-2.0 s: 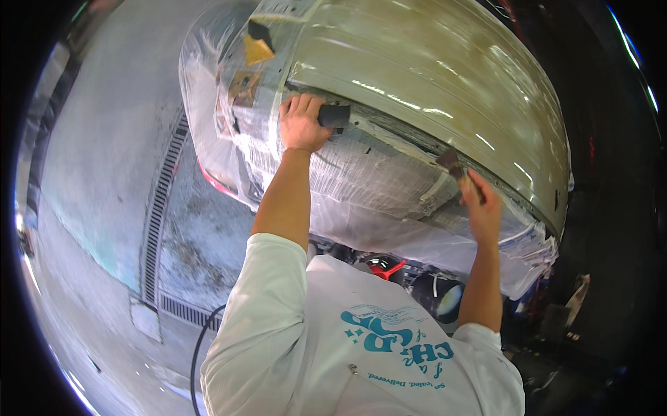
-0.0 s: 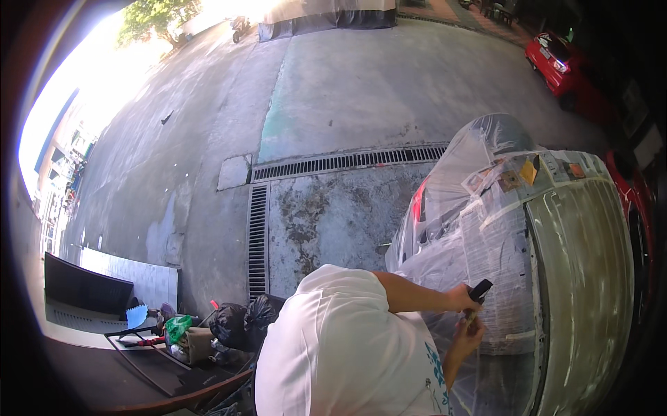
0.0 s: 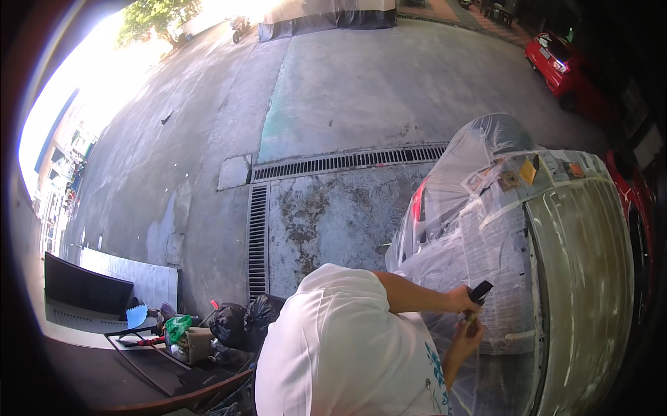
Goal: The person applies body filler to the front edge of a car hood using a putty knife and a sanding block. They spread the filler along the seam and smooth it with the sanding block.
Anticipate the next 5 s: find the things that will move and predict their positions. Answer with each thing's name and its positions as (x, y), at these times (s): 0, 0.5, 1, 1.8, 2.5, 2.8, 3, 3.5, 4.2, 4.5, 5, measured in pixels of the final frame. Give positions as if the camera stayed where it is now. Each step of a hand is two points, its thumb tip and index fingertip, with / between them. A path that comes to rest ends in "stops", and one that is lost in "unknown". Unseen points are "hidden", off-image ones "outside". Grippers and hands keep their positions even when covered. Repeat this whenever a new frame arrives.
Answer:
putty knife with wooden handle: (470, 320) (444, 307) (512, 334) hidden hidden hidden (517, 348) (512, 347) (516, 351) (542, 382) (538, 391)
black folded sandpaper: (480, 290) (460, 304) (515, 339) (537, 324) (530, 351) (522, 340) (520, 344) (516, 347) (519, 352) (556, 373) (550, 385)
left hand: (481, 310)/(475, 308) (447, 316)/(450, 308) (507, 341)/(518, 341) (527, 328)/(538, 322) (518, 351)/(529, 349) (513, 338)/(524, 335) (507, 346)/(519, 343) (507, 347)/(518, 346) (509, 357)/(521, 355) (549, 386)/(557, 373) (548, 394)/(549, 382)
right hand: (464, 319)/(474, 316) (445, 370)/(447, 369) outside outside outside unknown

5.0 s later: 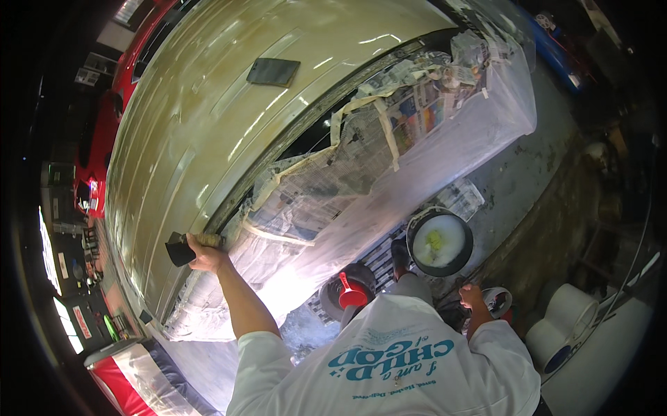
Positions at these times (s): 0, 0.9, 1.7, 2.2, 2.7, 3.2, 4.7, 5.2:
putty knife with wooden handle: (200, 240) (206, 230) (436, 246) (516, 251) (453, 105) (426, 110) (363, 70) (352, 65)
black folded sandpaper: (180, 253) (190, 240) (293, 250) (204, 192) (221, 195) (224, 189) (237, 182) (233, 187)
left hand: (187, 233)/(188, 233) (195, 224)/(193, 225) (312, 244)/(300, 234) (203, 190)/(209, 176) (229, 193)/(220, 191) (230, 184)/(229, 185) (244, 180)/(241, 182) (240, 182)/(237, 174)
right hand: (459, 289)/(460, 289) (443, 261)/(444, 254) (423, 264)/(434, 244) (510, 250)/(510, 251) (452, 113)/(444, 99) (427, 113)/(421, 100) (368, 73)/(365, 66) (350, 52)/(351, 47)

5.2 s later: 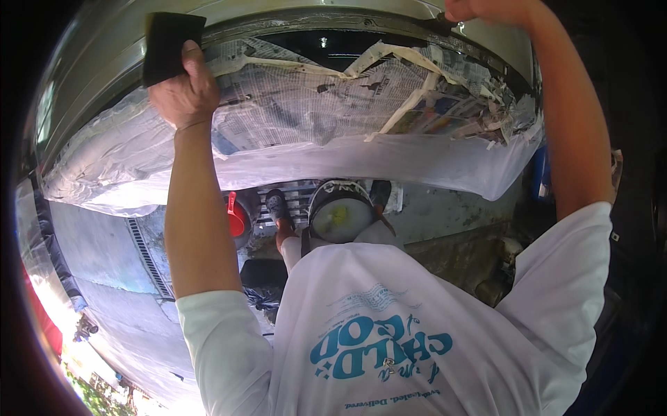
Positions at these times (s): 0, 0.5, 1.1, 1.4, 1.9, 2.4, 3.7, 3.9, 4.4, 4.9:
putty knife with wooden handle: (442, 21) (443, 19) (436, 18) (433, 22) (439, 23) (431, 24) (444, 24) (450, 23) (456, 26) (440, 25)
black folded sandpaper: (172, 47) (171, 45) (169, 50) (166, 56) (167, 53) (164, 59) (155, 66) (160, 55) (167, 47) (161, 56)
left hand: (185, 44)/(191, 31) (185, 43)/(187, 34) (185, 49)/(184, 43) (186, 50)/(188, 47) (183, 52)/(186, 45) (181, 53)/(183, 48) (178, 56)/(179, 51) (177, 50)/(176, 45) (182, 42)/(178, 37) (179, 51)/(176, 44)
right hand: (457, 11)/(460, 8) (454, 14)/(458, 12) (445, 13)/(452, 10) (444, 28)/(449, 25) (450, 25)/(457, 27) (437, 30)/(447, 29) (453, 20)/(454, 12) (455, 18)/(463, 18) (467, 14)/(475, 13) (453, 14)/(460, 12)

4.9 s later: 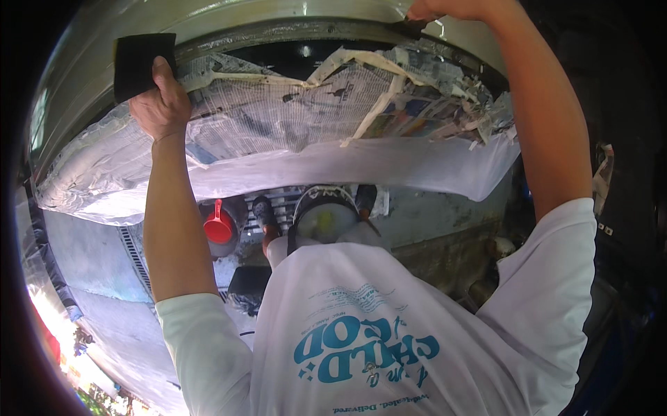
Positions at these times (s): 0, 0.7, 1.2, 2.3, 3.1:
putty knife with wooden handle: (414, 25) (410, 25) (418, 23) (427, 46) (418, 38)
black folded sandpaper: (144, 64) (137, 72) (145, 65) (141, 62) (130, 77)
left hand: (160, 59)/(158, 52) (153, 64)/(154, 54) (159, 59)/(159, 53) (159, 59)/(154, 55) (146, 84)/(143, 66)
right hand: (426, 13)/(435, 11) (421, 22)/(432, 21) (430, 25)/(440, 21) (431, 58)/(436, 36) (415, 51)/(423, 36)

